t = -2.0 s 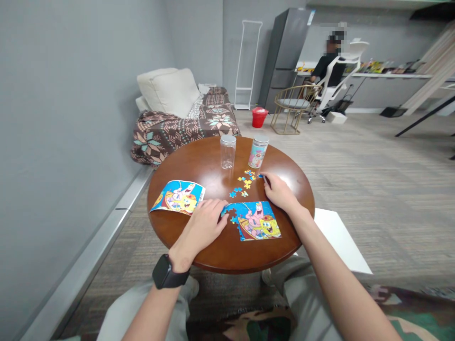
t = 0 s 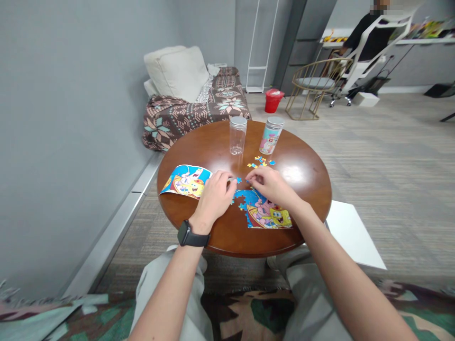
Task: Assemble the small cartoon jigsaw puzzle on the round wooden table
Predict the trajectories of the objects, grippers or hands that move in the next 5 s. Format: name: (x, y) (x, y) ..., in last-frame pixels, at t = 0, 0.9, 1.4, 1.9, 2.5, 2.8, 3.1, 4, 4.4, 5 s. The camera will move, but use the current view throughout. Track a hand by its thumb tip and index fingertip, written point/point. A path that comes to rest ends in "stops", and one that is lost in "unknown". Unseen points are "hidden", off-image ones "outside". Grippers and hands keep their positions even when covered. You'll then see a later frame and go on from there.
blue jigsaw piece: (248, 180) (242, 193) stops
blue corner jigsaw piece: (239, 179) (239, 179) (239, 179) (239, 179) (239, 179) (239, 179) (239, 180) (230, 182) stops
left hand: (235, 180)/(235, 181) (232, 181)/(233, 185) (232, 181)/(234, 185) (232, 182)/(233, 185) (232, 184)/(234, 185) (234, 191)/(236, 189) (235, 185)/(241, 183) (229, 182)/(231, 185) (225, 183)/(228, 179) (223, 187)/(230, 181)
right hand: (252, 181)/(246, 183) (245, 194)/(240, 194) (247, 196)/(240, 197) (245, 198)/(240, 197) (254, 182)/(247, 181) (273, 171)/(266, 169) (269, 173)/(262, 173) (255, 182)/(251, 180) (256, 226)/(248, 221) (256, 191)/(245, 187)

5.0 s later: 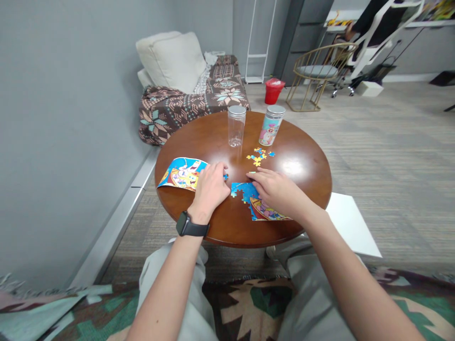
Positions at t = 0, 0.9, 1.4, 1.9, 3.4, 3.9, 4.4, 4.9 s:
blue corner jigsaw piece: (225, 176) (225, 177) hidden hidden (235, 186) stops
left hand: (221, 179)/(228, 173) (223, 179)/(228, 178) (247, 181)/(246, 183) (246, 179)/(248, 180) (227, 202)/(235, 197) stops
right hand: (255, 183)/(244, 179) (246, 180)/(236, 182) (250, 180)/(240, 175) (252, 180)/(243, 179) (244, 182)/(241, 184) (242, 188)/(239, 190) stops

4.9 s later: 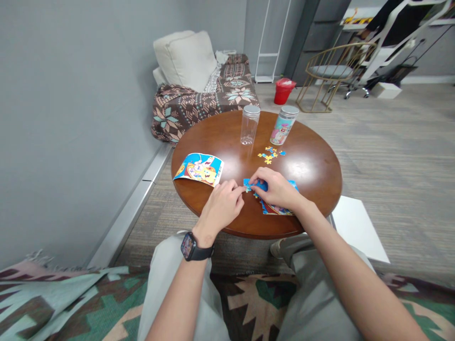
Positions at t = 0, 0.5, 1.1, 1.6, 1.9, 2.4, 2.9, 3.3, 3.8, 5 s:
left hand: (240, 195)/(246, 193) (240, 195)/(246, 193) (239, 195)/(245, 192) (240, 195)/(245, 192) (240, 195)/(245, 191) (238, 194)/(243, 186) (241, 190)/(237, 194) (237, 195)/(223, 204) (229, 194)/(219, 204) (231, 191)/(223, 202)
right hand: (254, 186)/(251, 186) (252, 188)/(253, 192) (254, 189)/(258, 196) (257, 178)/(256, 187) (273, 167)/(266, 167) (279, 165)/(276, 162) (293, 160)/(290, 157) (301, 166)/(304, 162) (279, 174)/(271, 172) (273, 171)/(270, 171)

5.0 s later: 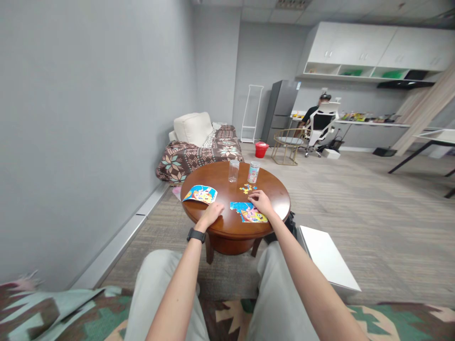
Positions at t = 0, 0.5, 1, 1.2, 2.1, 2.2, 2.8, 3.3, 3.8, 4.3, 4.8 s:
right hand: (249, 198)/(248, 198) (250, 199)/(250, 199) (252, 198)/(252, 197) (255, 195)/(254, 194) (252, 197)/(253, 194) (252, 196)/(253, 194) (251, 196)/(257, 196) (251, 197)/(252, 196) (251, 197)/(251, 196) (250, 197)/(256, 199) (251, 196)/(250, 197)

